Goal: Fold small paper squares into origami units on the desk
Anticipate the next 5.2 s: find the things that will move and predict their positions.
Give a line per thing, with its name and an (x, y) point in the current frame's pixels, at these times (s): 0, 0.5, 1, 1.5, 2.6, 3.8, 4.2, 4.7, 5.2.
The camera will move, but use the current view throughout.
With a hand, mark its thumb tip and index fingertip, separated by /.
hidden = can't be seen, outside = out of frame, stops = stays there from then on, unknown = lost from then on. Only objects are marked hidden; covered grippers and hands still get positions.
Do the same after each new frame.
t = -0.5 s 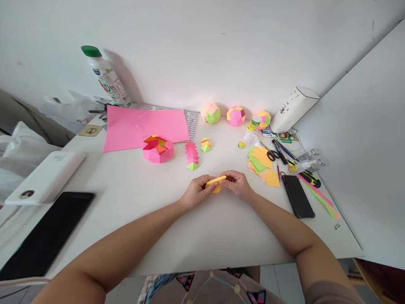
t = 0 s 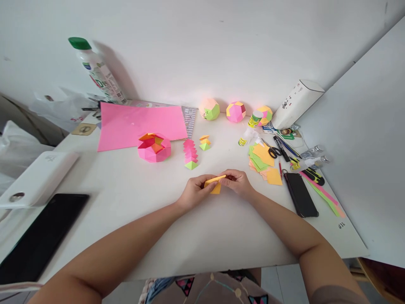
left hand: (216, 182)/(220, 179) (216, 183)/(219, 181) (216, 183)/(218, 183) (216, 183)/(217, 183) (217, 183)/(218, 185) (216, 182)/(214, 187) (216, 182)/(214, 187) (215, 180)/(213, 183) (209, 176)/(207, 180)

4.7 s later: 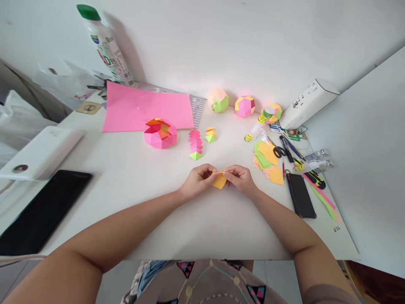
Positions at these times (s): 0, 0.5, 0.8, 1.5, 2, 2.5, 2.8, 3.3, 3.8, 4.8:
orange paper square: (220, 180) (218, 179) (220, 181) (220, 180) (220, 176) (219, 177) (218, 177) (220, 178) (217, 170) (219, 176)
left hand: (220, 173)/(217, 177) (214, 169)/(211, 173) (220, 175)/(217, 179) (221, 174)/(216, 177) (216, 166)/(215, 170) (217, 166)/(220, 167) (216, 167)/(218, 164) (222, 175)/(223, 168) (220, 172)/(217, 163) (219, 179)/(217, 172)
right hand: (225, 174)/(224, 175) (225, 174)/(224, 174) (223, 176)/(222, 176) (224, 175)/(224, 176) (227, 172)/(223, 170) (226, 174)/(221, 165) (225, 174)/(221, 165) (226, 173)/(222, 166) (224, 174)/(224, 175) (224, 178)/(228, 182)

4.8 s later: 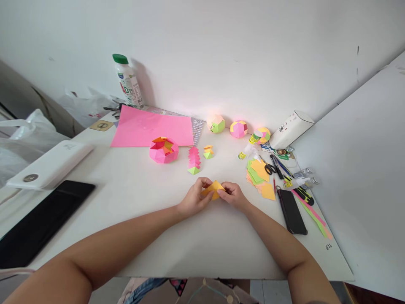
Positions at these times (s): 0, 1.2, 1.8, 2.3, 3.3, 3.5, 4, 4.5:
left hand: (213, 192)/(212, 185) (216, 190)/(219, 191) (215, 191)/(217, 197) (216, 192)/(217, 197) (216, 188)/(216, 191) (216, 188)/(216, 190) (216, 187)/(214, 193) (215, 188)/(214, 194)
right hand: (218, 191)/(222, 196) (220, 188)/(222, 186) (220, 188)/(220, 188) stops

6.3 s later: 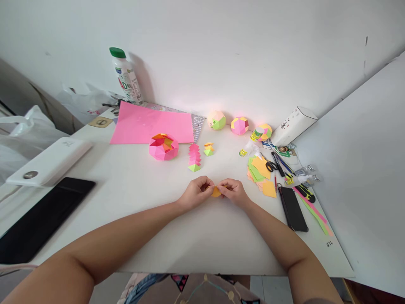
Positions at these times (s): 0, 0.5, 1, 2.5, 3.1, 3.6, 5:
left hand: (214, 187)/(212, 190) (215, 190)/(213, 192) (212, 186)/(210, 188) (215, 184)/(211, 187) (217, 186)/(212, 193) (218, 191)/(213, 187) (217, 186)/(220, 185)
right hand: (218, 188)/(218, 189) (219, 189)/(220, 191) (224, 182)/(224, 182) (223, 183)/(223, 186) (219, 187)/(221, 188) stops

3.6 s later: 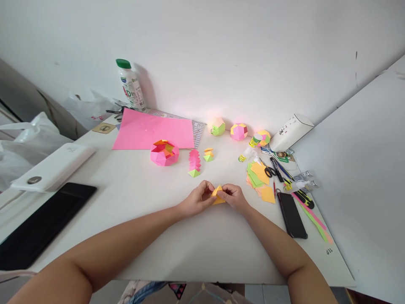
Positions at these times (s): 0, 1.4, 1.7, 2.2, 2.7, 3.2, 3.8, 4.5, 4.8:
left hand: (217, 196)/(212, 193) (215, 192)/(218, 190) (215, 192)/(218, 194) (215, 192)/(217, 194) (215, 192)/(216, 195) (215, 191)/(215, 193) (215, 192)/(215, 193) (212, 188)/(210, 191) (208, 185)/(205, 187)

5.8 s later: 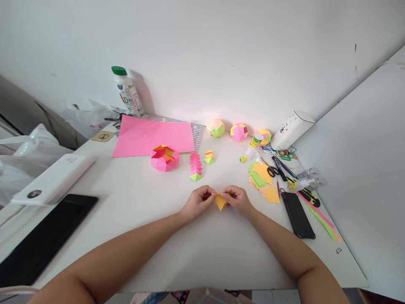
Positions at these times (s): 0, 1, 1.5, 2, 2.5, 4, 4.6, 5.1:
orange paper square: (220, 201) (218, 201) (217, 195) (217, 198) (216, 196) (214, 193) (215, 196) (216, 198)
left hand: (217, 194)/(215, 197) (214, 192)/(210, 196) (213, 189)/(211, 186) (214, 190)/(213, 193) (217, 197)/(218, 188) (217, 195)/(216, 190) (218, 195)/(217, 198) (217, 196)/(217, 201)

